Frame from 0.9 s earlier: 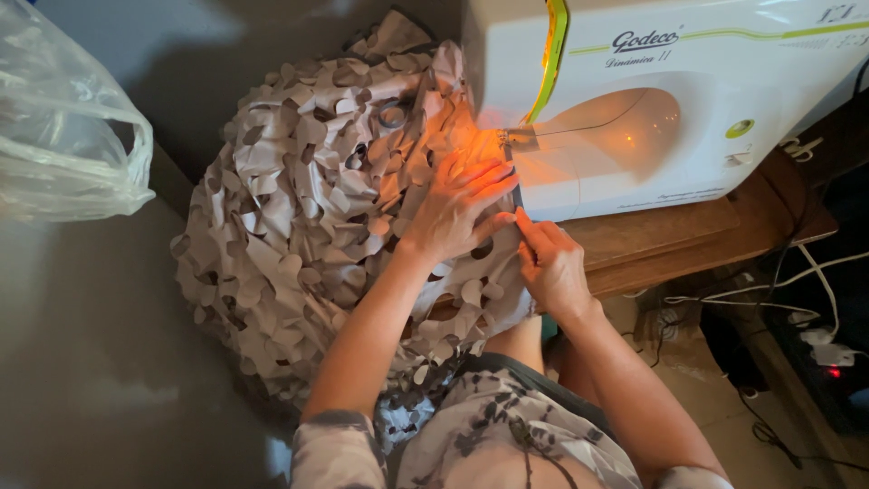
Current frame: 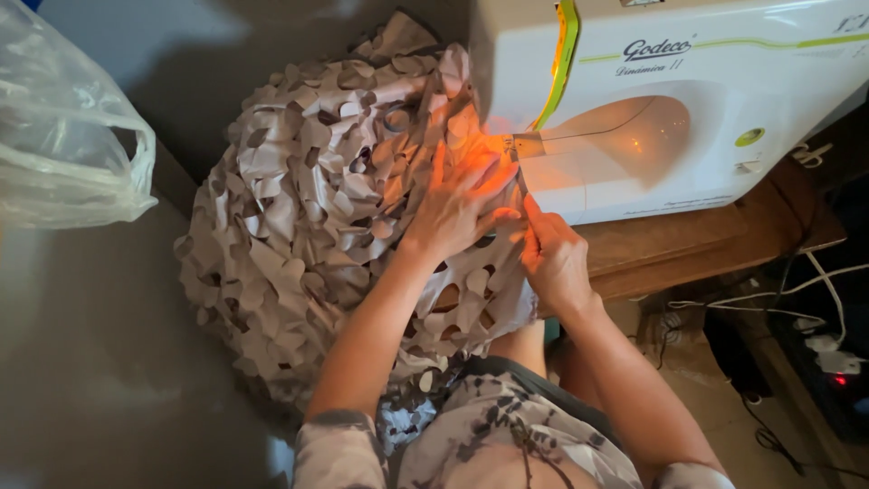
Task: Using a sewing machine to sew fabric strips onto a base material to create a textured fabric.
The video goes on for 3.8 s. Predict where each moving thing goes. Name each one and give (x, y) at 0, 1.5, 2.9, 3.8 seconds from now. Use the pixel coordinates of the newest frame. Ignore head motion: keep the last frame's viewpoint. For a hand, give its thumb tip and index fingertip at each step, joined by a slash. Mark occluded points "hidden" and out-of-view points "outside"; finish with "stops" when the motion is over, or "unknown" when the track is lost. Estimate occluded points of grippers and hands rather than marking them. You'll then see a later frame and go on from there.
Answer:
dark gray fabric strip: (524, 198) (514, 166) (528, 209) (553, 260)
left hand: (515, 213)/(515, 172) (492, 192)/(476, 178) (516, 280)/(493, 266) (483, 279)/(477, 265)
right hand: (534, 228)/(527, 202) (519, 194)/(514, 168) (515, 239)/(534, 247) (587, 357)/(624, 306)

